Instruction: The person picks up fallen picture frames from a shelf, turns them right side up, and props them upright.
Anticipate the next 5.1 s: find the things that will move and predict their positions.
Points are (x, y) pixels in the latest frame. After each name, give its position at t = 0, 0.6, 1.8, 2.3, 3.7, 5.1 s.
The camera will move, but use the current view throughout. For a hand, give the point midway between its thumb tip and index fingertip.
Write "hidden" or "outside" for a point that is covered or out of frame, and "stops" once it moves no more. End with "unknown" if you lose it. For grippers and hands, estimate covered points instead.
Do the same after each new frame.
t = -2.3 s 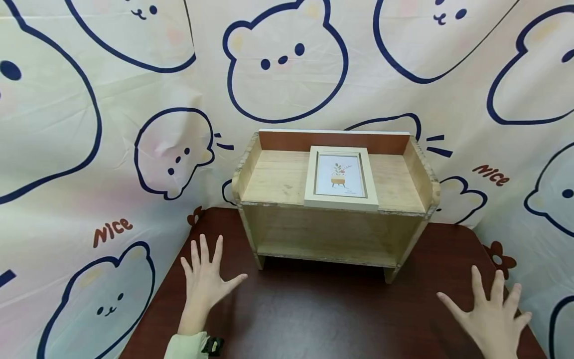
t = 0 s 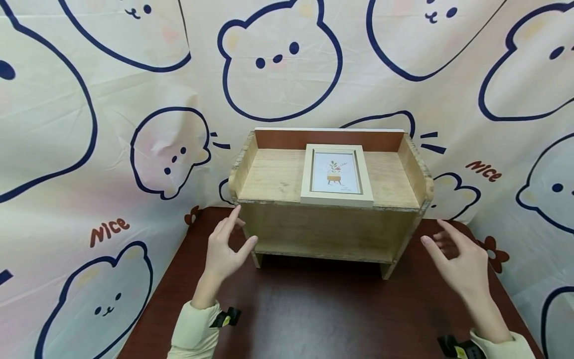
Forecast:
cream picture frame with plant print: (335, 174) (335, 174) (335, 174) (335, 174) (335, 172) (334, 156)
left hand: (243, 221) (265, 195) (290, 157) (297, 153) (309, 169) (300, 149)
right hand: (424, 230) (403, 204) (371, 164) (364, 160) (355, 170) (360, 145)

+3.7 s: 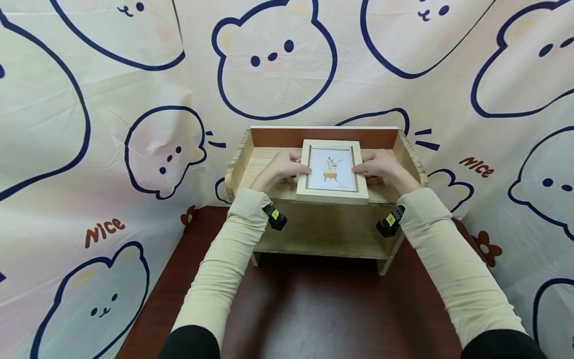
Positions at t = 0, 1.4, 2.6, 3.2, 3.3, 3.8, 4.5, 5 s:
cream picture frame with plant print: (331, 170) (330, 154) (328, 144) (329, 141) stops
left hand: (305, 167) (296, 147) (295, 144) stops
right hand: (351, 167) (355, 143) (351, 139) (354, 134) (353, 134) (355, 132) (356, 128) (362, 100)

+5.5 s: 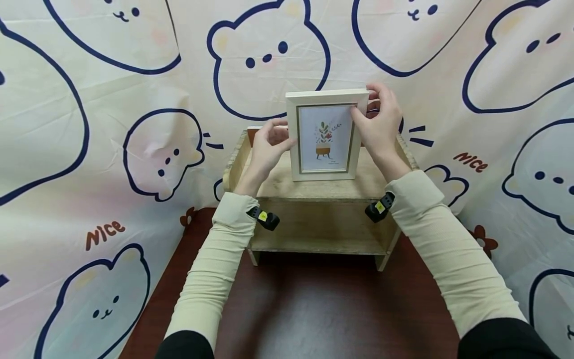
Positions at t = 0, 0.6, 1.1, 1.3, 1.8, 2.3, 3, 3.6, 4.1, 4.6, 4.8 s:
left hand: (287, 131) (287, 131) (289, 135) (289, 136) (292, 138) (294, 137) (301, 136) (301, 135) (304, 136) (308, 138) (309, 139)
right hand: (353, 95) (353, 94) (352, 92) (351, 92) (350, 90) (346, 88) (347, 88) (334, 93) (331, 92) (327, 88) (327, 87)

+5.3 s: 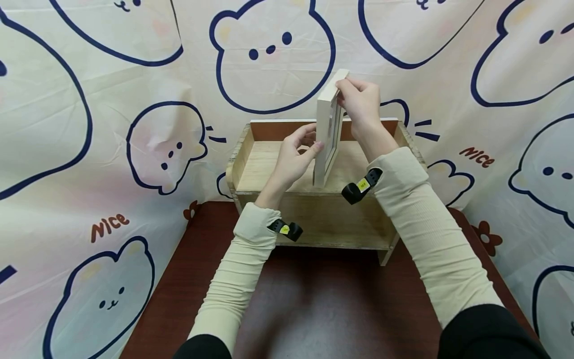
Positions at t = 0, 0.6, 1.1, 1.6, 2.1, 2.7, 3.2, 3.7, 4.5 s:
left hand: (317, 134) (323, 138) (323, 141) (323, 141) (314, 149) (316, 155) (314, 159) (301, 161) (287, 155)
right hand: (330, 81) (329, 82) (331, 75) (328, 79) (327, 82) (327, 82) (327, 82) (326, 82) (316, 82)

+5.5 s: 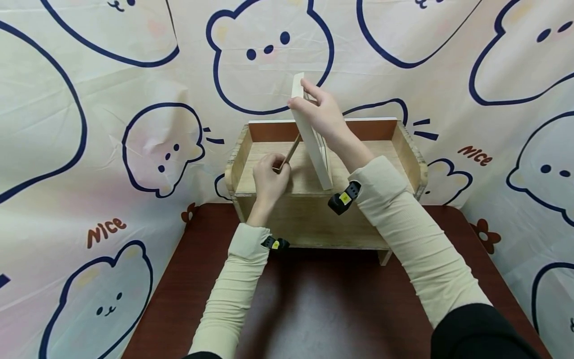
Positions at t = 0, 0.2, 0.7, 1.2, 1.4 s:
left hand: (279, 162) (279, 163) (278, 163) (278, 157) (279, 149)

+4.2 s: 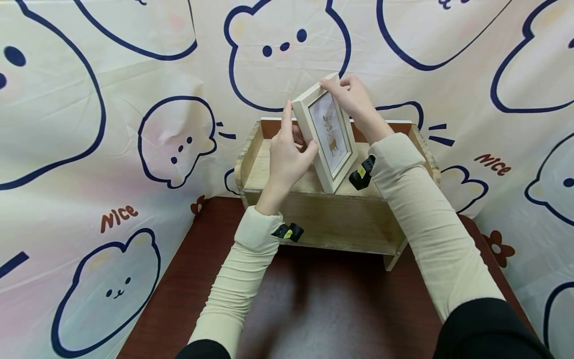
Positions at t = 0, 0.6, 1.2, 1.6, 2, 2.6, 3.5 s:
left hand: (294, 120) (302, 131) (302, 133) (298, 133) (298, 133) (296, 128) (299, 126)
right hand: (325, 82) (332, 99) (335, 101) (340, 103) (346, 106) (353, 112) (363, 119)

